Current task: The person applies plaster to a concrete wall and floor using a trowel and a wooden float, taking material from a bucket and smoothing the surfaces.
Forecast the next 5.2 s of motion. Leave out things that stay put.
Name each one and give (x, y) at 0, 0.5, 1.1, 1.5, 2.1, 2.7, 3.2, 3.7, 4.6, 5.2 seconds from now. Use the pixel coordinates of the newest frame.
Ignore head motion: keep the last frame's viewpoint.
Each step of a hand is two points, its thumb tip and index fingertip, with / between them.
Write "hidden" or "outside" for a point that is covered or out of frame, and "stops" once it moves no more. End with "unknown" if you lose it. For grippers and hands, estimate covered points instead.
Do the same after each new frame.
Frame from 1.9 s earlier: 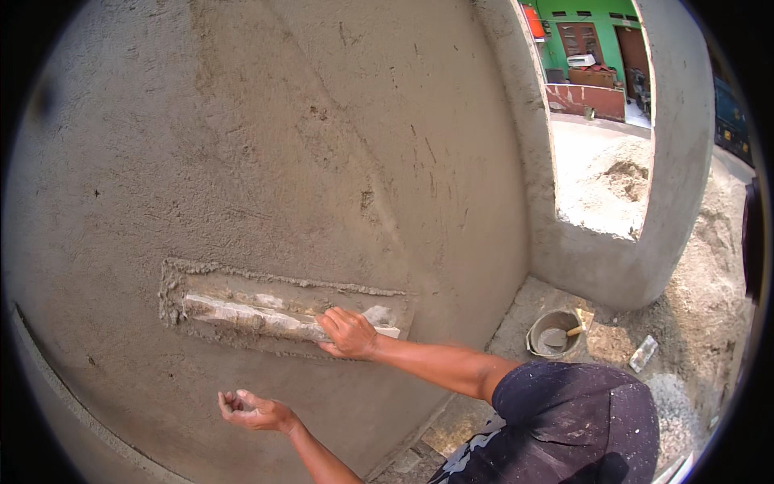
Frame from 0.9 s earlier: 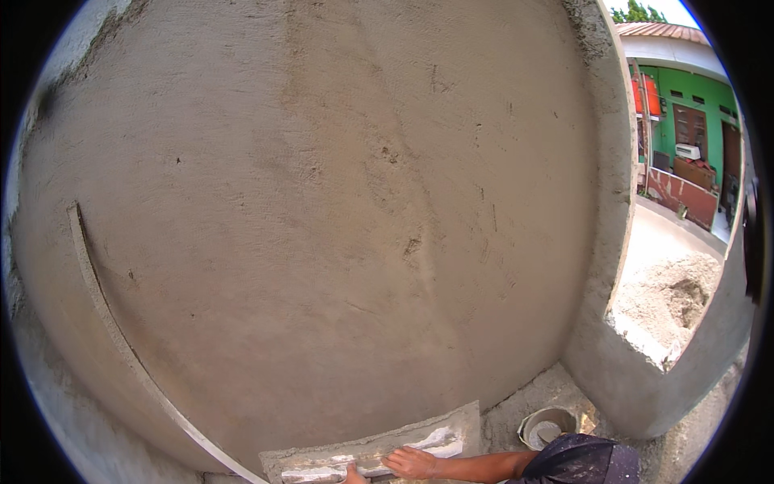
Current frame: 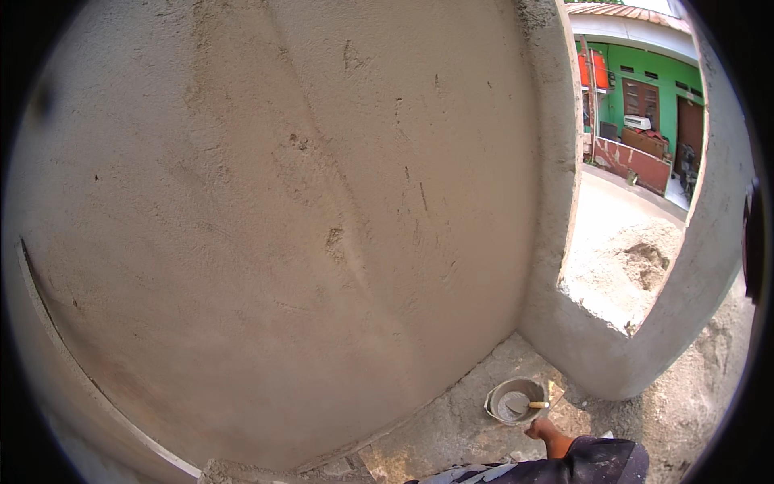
long wooden plastering float: (260, 476) (273, 467) (305, 483) outside (317, 476) (317, 476) (313, 480) outside (474, 399) (489, 400)
pointed steel trowel with wooden handle: (521, 403) (521, 403) (521, 403) (521, 403) (521, 403) (521, 403) (521, 403) (518, 403) (538, 439) (500, 472)
left hand: outside (278, 470)/(258, 478) (296, 478)/(280, 479) (289, 477)/(275, 480) outside outside (317, 483)/(298, 483) (297, 480)/outside (469, 407)/(462, 389) (500, 373)/(492, 346)
right hand: (525, 432)/(531, 429) (510, 456)/(517, 456) outside outside outside outside outside (535, 408)/(538, 398) (552, 458)/(555, 454) (535, 475)/(535, 470)

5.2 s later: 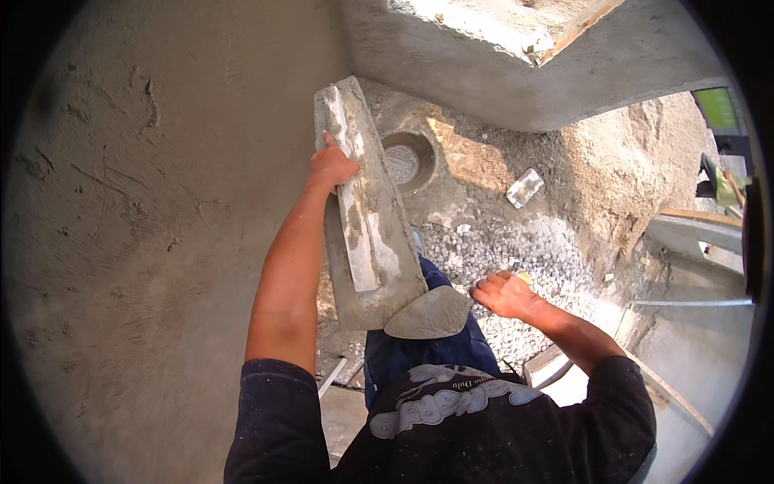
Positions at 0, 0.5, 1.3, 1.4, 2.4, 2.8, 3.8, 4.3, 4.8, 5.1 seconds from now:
long wooden plastering float: (363, 206) (367, 243) (351, 251) (352, 248) (360, 245) (357, 228) (417, 235) (415, 258) (401, 262) (386, 242)
pointed steel trowel with wooden handle: (438, 311) (433, 218) (438, 185) (437, 200) (424, 169) (461, 148) (530, 252) (430, 175) (468, 167) (510, 302)
left hand: (354, 168)/(320, 132) (366, 202)/(344, 165) (356, 212)/(344, 184) (357, 209)/(344, 183) (372, 201)/(355, 194) (356, 225)/(339, 201) (375, 218)/(386, 206) (372, 233)/(386, 221) (357, 237)/(370, 228) (345, 224)/(356, 217)
right hand: (484, 299)/(480, 292) (474, 231)/(473, 225) (454, 227)/(462, 217) (454, 240)/(461, 229) (439, 209)/(447, 199) (458, 196)/(466, 189) (572, 284)/(578, 274) (463, 215)/(468, 203) (515, 202)/(519, 187) (583, 271)/(592, 261)

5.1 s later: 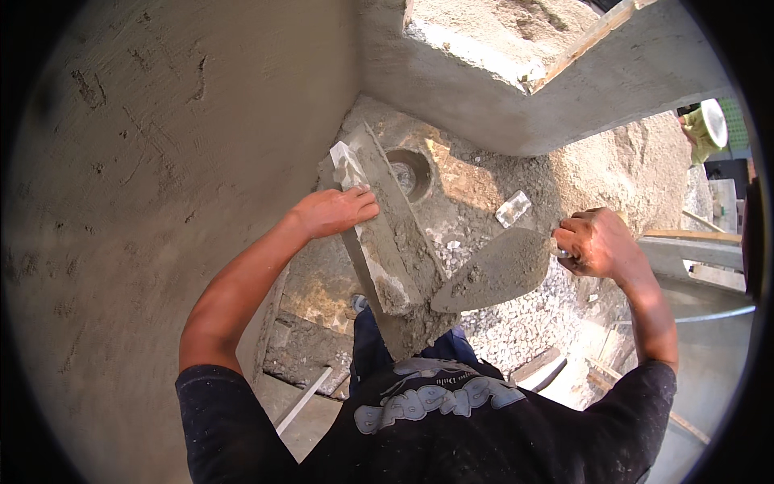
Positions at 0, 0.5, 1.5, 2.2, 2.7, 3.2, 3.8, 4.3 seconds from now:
long wooden plastering float: (389, 236) (386, 247) (389, 242) (382, 247) (383, 265) (383, 271) (348, 267) (343, 167)
pointed steel trowel with wooden handle: (503, 266) (445, 208) (478, 271) (439, 215) (442, 223) (426, 177) (383, 184) (450, 202)
left hand: (355, 214)/(366, 209) (364, 224)/(374, 223) (367, 218)/(377, 216) (367, 222)/(375, 222) (362, 235)/(369, 235) (363, 235)/(375, 233) (340, 233)/(354, 217) (338, 202)/(333, 174)
right hand: (564, 254)/(571, 242) (499, 204)/(500, 199) (527, 262)/(536, 253) (486, 220)/(488, 212) (486, 241)/(490, 233) (460, 199)/(460, 194) (415, 211)/(420, 202) (447, 258)/(460, 258)

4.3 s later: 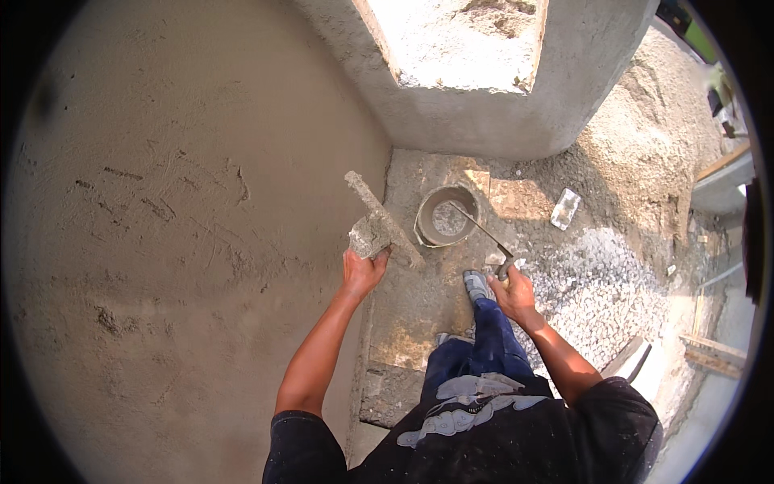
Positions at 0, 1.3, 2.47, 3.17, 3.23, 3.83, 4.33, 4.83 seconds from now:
long wooden plastering float: (380, 226) (392, 273) (377, 271) (347, 390) (355, 396) (377, 399) hidden hidden
pointed steel trowel with wooden handle: (481, 229) (454, 199) (505, 201) (564, 301) (562, 291) (512, 282) (518, 282) (500, 272)
left hand: (384, 257)/(373, 235) (395, 283)/(393, 268) (371, 277)/(352, 257) (363, 384)/(345, 395) (365, 392)/(351, 404) (376, 401)/(372, 415) (352, 371)/(354, 379) (389, 325)/(382, 324)
right hand: (491, 281)/(505, 277) (476, 246)/(489, 240) (513, 250)/(526, 245) (567, 328)/(578, 322) (568, 320)/(579, 312) (538, 307)/(549, 291) (541, 307)/(552, 299) (507, 313)/(509, 301)

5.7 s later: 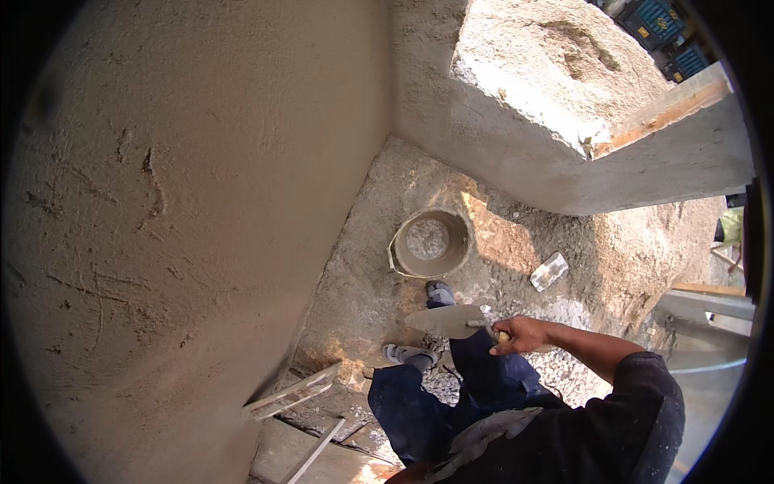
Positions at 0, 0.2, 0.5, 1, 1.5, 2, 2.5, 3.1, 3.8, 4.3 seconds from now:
pointed steel trowel with wooden handle: (452, 322) (450, 197) (471, 7) (437, 29) (427, 11) (411, 74) (421, 107) (428, 102) (415, 132) (465, 28)
left hand: (431, 466)/(432, 463) (410, 373)/(404, 377) (403, 358)/(397, 358) (411, 335)/(406, 335) (395, 312)/(389, 310) (385, 310)/(378, 306) (392, 308)/(384, 302) (395, 310)/(386, 304) (389, 310)/(381, 306) (391, 303)/(383, 299)
right hand: (503, 353)/(505, 341) (482, 243)/(486, 228) (480, 60)/(493, 56) (456, 56)/(470, 54) (441, 29)/(457, 36) (431, 86)/(444, 79) (434, 122)/(444, 111) (445, 128)/(455, 124) (429, 148)/(437, 143) (472, 70)/(485, 62)

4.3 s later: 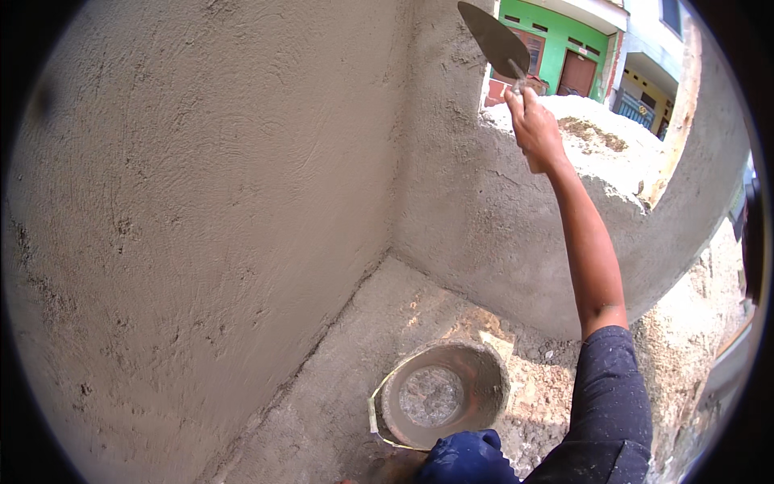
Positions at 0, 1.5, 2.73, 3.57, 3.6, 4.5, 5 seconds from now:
pointed steel trowel with wooden handle: (497, 45) hidden hidden hidden hidden outside outside
left hand: outside/(352, 483) outside outside unknown

